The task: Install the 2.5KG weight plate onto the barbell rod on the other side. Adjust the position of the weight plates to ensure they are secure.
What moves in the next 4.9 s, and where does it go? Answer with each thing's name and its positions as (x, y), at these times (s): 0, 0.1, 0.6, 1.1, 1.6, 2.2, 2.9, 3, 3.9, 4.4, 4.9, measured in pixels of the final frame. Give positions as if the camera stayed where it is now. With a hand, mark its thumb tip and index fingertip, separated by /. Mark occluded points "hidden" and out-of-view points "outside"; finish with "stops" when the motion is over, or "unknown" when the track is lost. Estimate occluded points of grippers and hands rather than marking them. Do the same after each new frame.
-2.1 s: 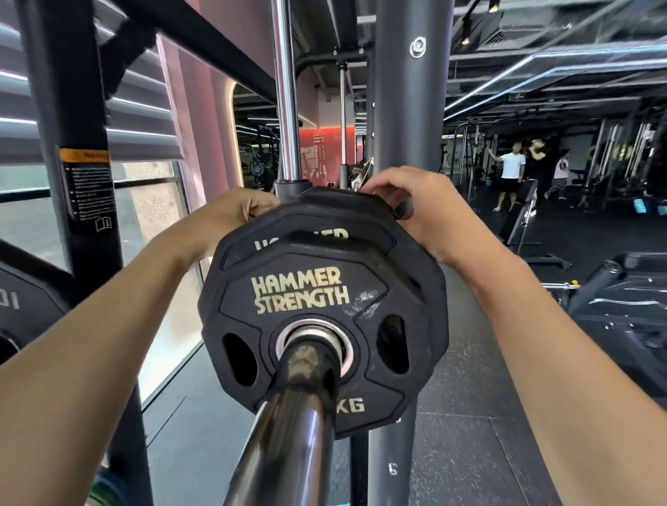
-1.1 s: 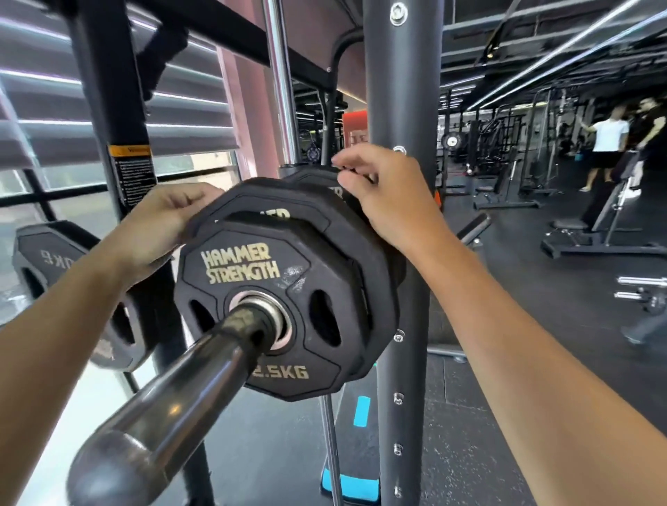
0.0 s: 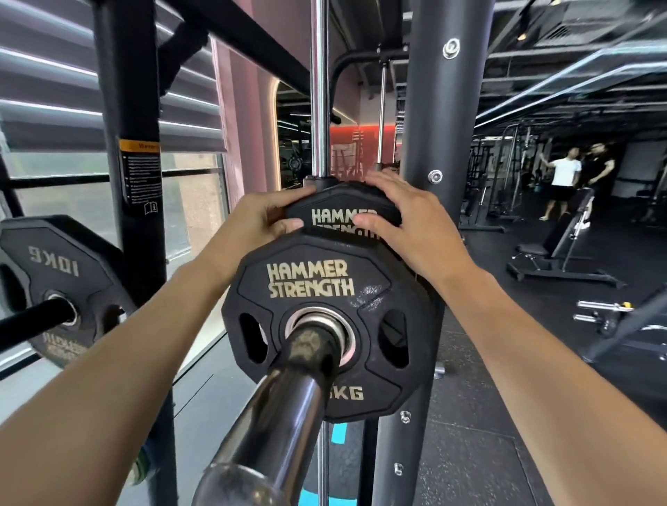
small black 2.5 kg weight plate: (321, 329) (321, 329) (321, 329) (321, 329) (321, 329) (328, 301) (349, 271) (350, 269) (350, 266) (337, 267) (337, 267)
black 5 kg weight plate: (342, 221) (344, 222) (350, 223) (354, 220) (360, 214) (357, 192) stops
left hand: (301, 226)/(313, 188) (304, 226)/(319, 186) (306, 225)/(321, 184) (306, 223)/(320, 184) (286, 190)/(307, 188) (299, 337)/(301, 223) (319, 292)/(324, 206) (317, 291)/(322, 206) (327, 289)/(315, 204) (418, 397)/(380, 365) outside
right hand: (355, 216)/(367, 176) (361, 215)/(368, 179) (368, 216)/(371, 181) (366, 215)/(368, 182) (369, 197)/(363, 185) (325, 361)/(356, 223) (343, 301)/(372, 206) (342, 303)/(372, 206) (338, 305)/(379, 211) (498, 407)/(519, 343) outside

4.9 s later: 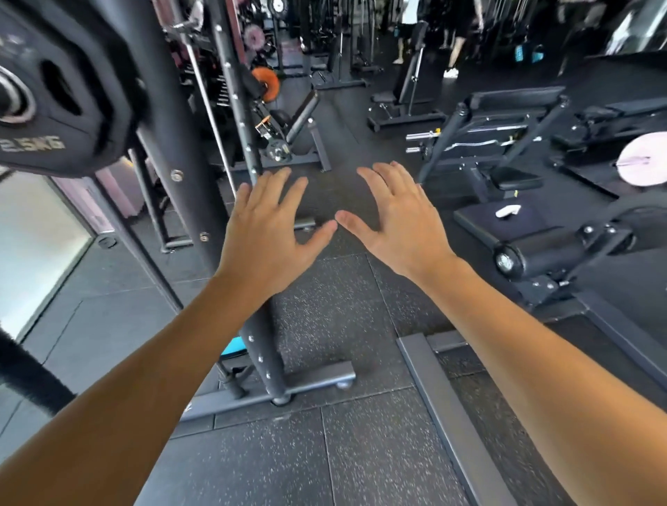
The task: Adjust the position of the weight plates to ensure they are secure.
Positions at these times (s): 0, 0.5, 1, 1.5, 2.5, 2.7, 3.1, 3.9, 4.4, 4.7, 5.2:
left hand: (332, 222)/(300, 185) (345, 180)/(323, 159) (339, 141)/(322, 126) (366, 116)/(351, 107) (339, 81)/(329, 77) (341, 78)/(331, 74) (346, 69)/(335, 67) (292, 45)/(277, 43) (264, 42)/(250, 39) (246, 30)/(234, 22) (226, 16)/(220, 3)
right hand: (344, 210)/(368, 171) (370, 178)/(388, 159) (358, 138)/(373, 127) (376, 113)/(384, 104) (344, 79)/(347, 73) (345, 75)/(348, 70) (349, 66)/(349, 62) (293, 42)/(286, 35) (264, 38)/(255, 29) (249, 27)/(236, 15) (228, 6)/outside

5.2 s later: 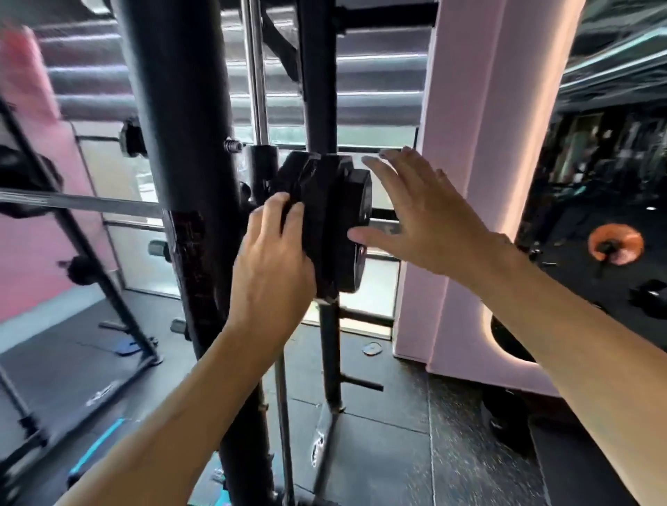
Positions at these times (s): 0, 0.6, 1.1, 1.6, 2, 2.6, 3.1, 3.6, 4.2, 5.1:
small black 2.5 kg weight plate: (354, 230) (349, 237) (355, 240) (362, 236) (377, 245) (391, 240) stops
black 5 kg weight plate: (328, 224) (315, 231) (320, 231) (330, 224) (336, 228) (335, 227) (331, 229) (325, 223) stops
left hand: (293, 250)/(292, 202) (310, 205)/(285, 150) (296, 212)/(281, 152) (334, 216)/(330, 170) (329, 217)/(323, 165) (330, 245)/(308, 182) (321, 236)/(303, 166) (317, 204)/(300, 172) (304, 193)/(280, 151) (320, 236)/(285, 167)
right hand: (350, 228)/(368, 157) (322, 228)/(321, 152) (337, 235)/(325, 155) (335, 238)/(339, 157) (356, 243)/(363, 160) (347, 233)/(354, 186) (324, 225)/(336, 193) (324, 192)/(295, 147) (317, 187)/(291, 156) (318, 190)/(290, 154)

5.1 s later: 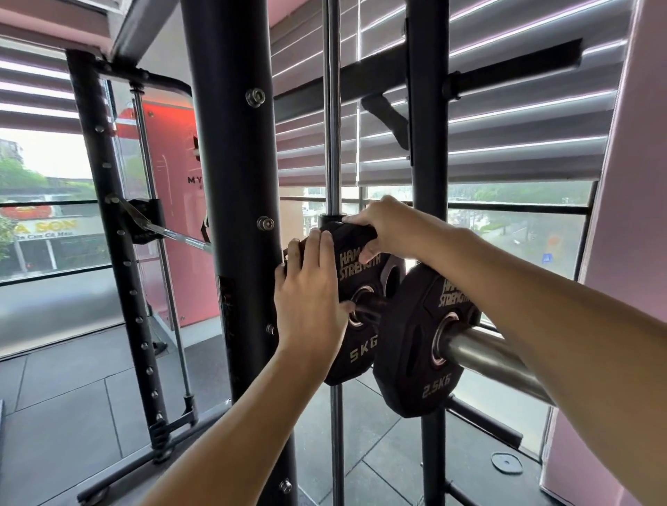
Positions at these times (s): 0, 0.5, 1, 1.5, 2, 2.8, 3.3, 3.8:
small black 2.5 kg weight plate: (429, 339) (429, 339) (443, 341) (403, 325) (366, 316) stops
black 5 kg weight plate: (354, 303) (359, 305) (364, 248) stops
left hand: (356, 315)/(321, 240) (357, 308)/(321, 240) (447, 332)/(445, 264) (402, 325)/(383, 273) (360, 305)/(345, 263) (359, 290)/(327, 231) (357, 285)/(349, 250) (357, 288)/(349, 251)
right hand: (362, 265)/(341, 226) (361, 255)/(347, 225) (466, 249)/(440, 248) (399, 338)/(399, 250) (365, 319)/(374, 223) (360, 320)/(378, 223) (361, 320)/(376, 229) (360, 316)/(383, 222)

